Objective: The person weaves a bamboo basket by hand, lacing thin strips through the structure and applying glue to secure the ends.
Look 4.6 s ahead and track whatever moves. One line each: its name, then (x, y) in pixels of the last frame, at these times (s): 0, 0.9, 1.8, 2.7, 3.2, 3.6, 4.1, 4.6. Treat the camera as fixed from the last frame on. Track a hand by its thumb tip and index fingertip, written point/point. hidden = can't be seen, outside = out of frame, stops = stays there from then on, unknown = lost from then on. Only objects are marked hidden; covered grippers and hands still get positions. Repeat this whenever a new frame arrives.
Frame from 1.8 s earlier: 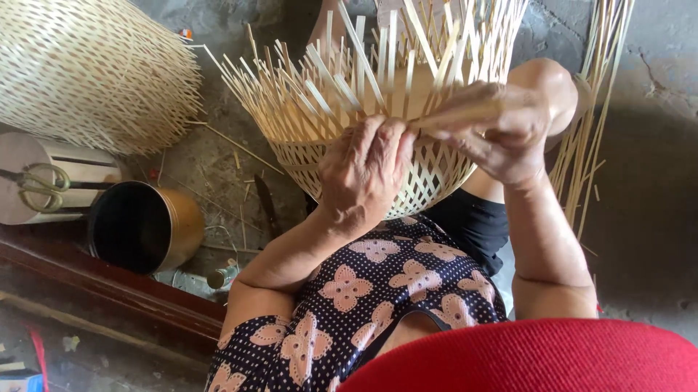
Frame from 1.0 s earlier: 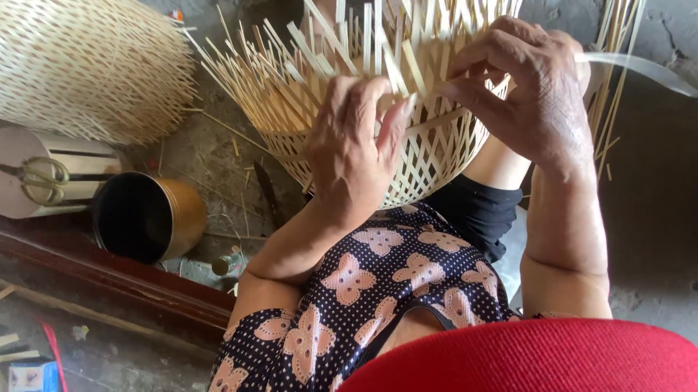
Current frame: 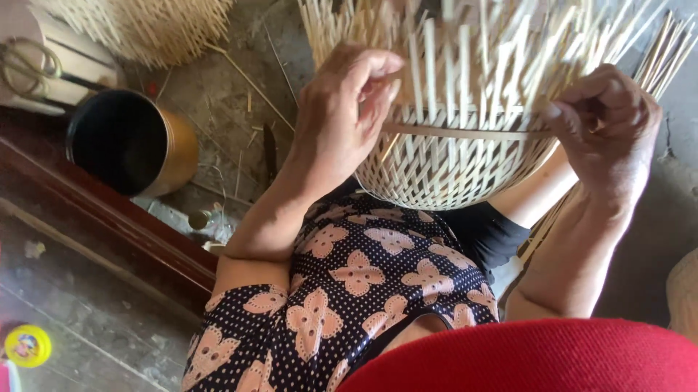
unfinished woven bamboo basket: (458, 114) (453, 113) (461, 107) (465, 110) (446, 107) (442, 131) (438, 134) (437, 102)
long thin bamboo strip: (545, 118) (538, 110) (545, 109) (545, 115) (668, 87) (651, 119) (645, 127) (645, 83)
left hand: (390, 81)/(389, 68) (399, 78)/(385, 72) (431, 82)/(422, 53) (452, 89)/outside (445, 84)/(430, 89) (416, 99)/(427, 20) (421, 106)/(427, 65) (425, 70)/(412, 45)
right hand: (544, 102)/(565, 107) (546, 97)/(571, 107) (546, 95)/(565, 107) (543, 102)/(567, 109) (528, 94)/(556, 101) (519, 108)/(521, 111) (509, 115)/(516, 119) (509, 85)/(538, 95)

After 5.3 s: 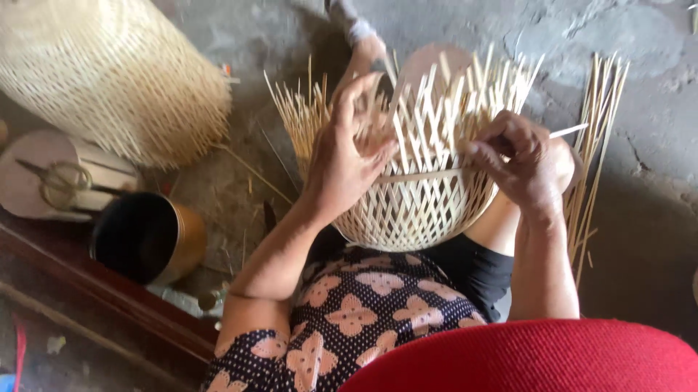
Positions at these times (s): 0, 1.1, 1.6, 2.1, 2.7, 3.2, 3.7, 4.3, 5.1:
long thin bamboo strip: (562, 132) (568, 138) (563, 143) (581, 134) (597, 137) (597, 137) (597, 137) (567, 178) (554, 226)
left hand: (398, 137)/(371, 84) (415, 135)/(396, 94) (416, 139)/(408, 104) (427, 141)/(429, 85) (215, 135)/(196, 122) (319, 134)/(318, 132) (280, 133)/(282, 135) (416, 171)/(408, 158) (415, 170)/(408, 160)
right hand: (469, 148)/(484, 148) (467, 150)/(485, 149) (460, 155)/(475, 150) (468, 150)/(487, 149) (523, 184)/(542, 156) (537, 171)/(543, 145) (510, 187)/(532, 155) (472, 164)/(475, 149) (436, 160)/(450, 142)

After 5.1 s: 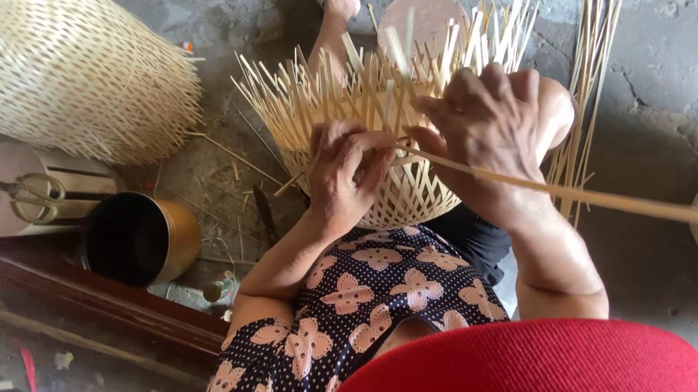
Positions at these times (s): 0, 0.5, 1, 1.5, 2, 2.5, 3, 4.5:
unfinished woven bamboo basket: (390, 131) (381, 130) (377, 128) (376, 133) (382, 135) (382, 137) (380, 133) (387, 145)
long thin bamboo strip: (545, 187) (543, 214) (482, 182) (552, 173) (595, 63) (548, 82) (530, 81) (533, 83)
left hand: (392, 147)/(383, 140) (396, 150)/(378, 141) (390, 139)/(379, 134) (386, 134)/(379, 130) (390, 143)/(377, 129) (403, 124)/(384, 127) (409, 166)/(369, 128) (356, 131)/(342, 134)
right hand: (413, 135)/(425, 113) (392, 143)/(401, 116) (410, 140)/(414, 128) (406, 139)/(411, 129) (443, 103)/(469, 101) (432, 126)/(447, 120) (436, 125)/(455, 122) (434, 126)/(445, 117)

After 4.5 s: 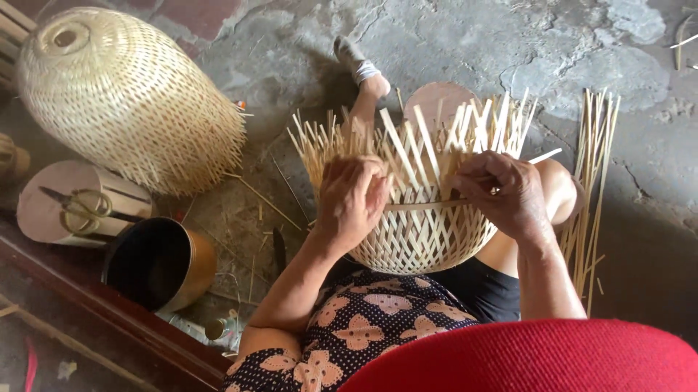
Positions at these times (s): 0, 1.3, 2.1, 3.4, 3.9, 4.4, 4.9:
unfinished woven bamboo basket: (414, 191) (411, 187) (410, 186) (432, 181) (420, 181) (426, 177) (427, 177)
long thin bamboo strip: (540, 158) (535, 161) (533, 163) (553, 190) (549, 188) (548, 188) (546, 208)
left hand: (390, 176)/(380, 176) (411, 172)/(395, 142) (417, 176)/(401, 148) (427, 184)/(432, 172) (433, 189)/(439, 174) stops
right hand: (455, 181)/(465, 174) (445, 185)/(460, 178) (443, 187)/(455, 184) (447, 180)/(459, 161) (446, 172)/(466, 177) (455, 164)/(474, 151) (454, 165)/(460, 155)

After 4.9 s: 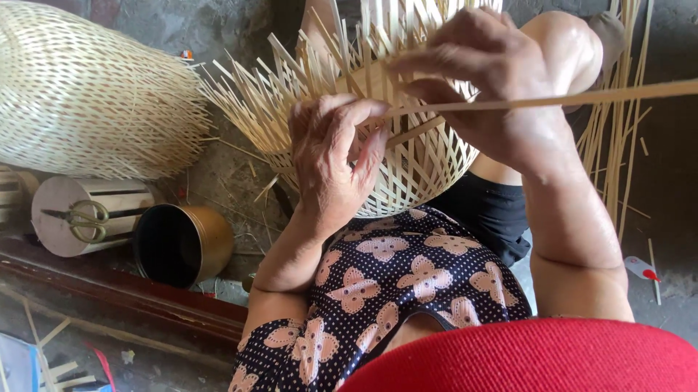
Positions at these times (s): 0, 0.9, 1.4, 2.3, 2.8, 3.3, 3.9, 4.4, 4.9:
unfinished woven bamboo basket: (369, 114) (346, 119) (344, 124) (365, 116) (367, 114) (384, 115) (388, 114) (384, 112) (371, 111)
long thin bamboo strip: (540, 102) (522, 155) (479, 72) (520, 65) (517, 68) (533, 81) (558, 105) (553, 83) (548, 146)
left hand: (380, 127)/(375, 109) (387, 124)/(364, 118) (380, 117)/(364, 109) (377, 120)/(375, 109) (373, 124)/(368, 119) (398, 116)/(376, 98) (393, 123)/(396, 107) (400, 130)/(384, 117) (394, 130)/(374, 121)
right hand: (397, 84)/(400, 69) (394, 105)/(397, 82) (407, 101)/(415, 87) (448, 79)/(453, 64) (387, 96)/(389, 70) (434, 96)/(436, 79) (406, 97)/(405, 67) (418, 118)/(414, 85) (402, 104)/(414, 85)

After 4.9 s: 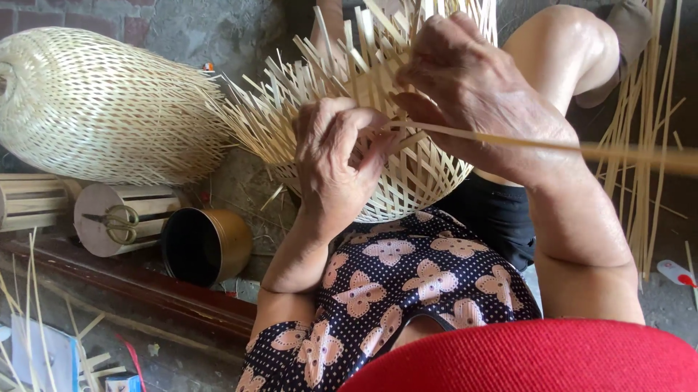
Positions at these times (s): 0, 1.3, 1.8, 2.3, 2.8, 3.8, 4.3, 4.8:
unfinished woven bamboo basket: (365, 118) (358, 122) (367, 122) (361, 120) (352, 130) (340, 121) (334, 132) (328, 133)
long thin bamboo strip: (540, 145) (449, 77) (523, 25) (449, 75) (420, 106) (384, 99) (378, 119) (464, 51)
left hand: (390, 134)/(369, 126) (377, 125)/(367, 120) (381, 120)/(371, 117) (389, 113)/(379, 104) (181, 156)/(193, 150) (209, 141)/(207, 136) (315, 141)/(296, 155) (333, 142)/(316, 135)
right hand: (394, 110)/(404, 92) (422, 137)/(410, 132) (421, 95)/(438, 88) (422, 88)/(438, 77) (432, 97)/(447, 94) (392, 95)/(426, 87) (384, 112)/(406, 109) (367, 119)/(373, 113)

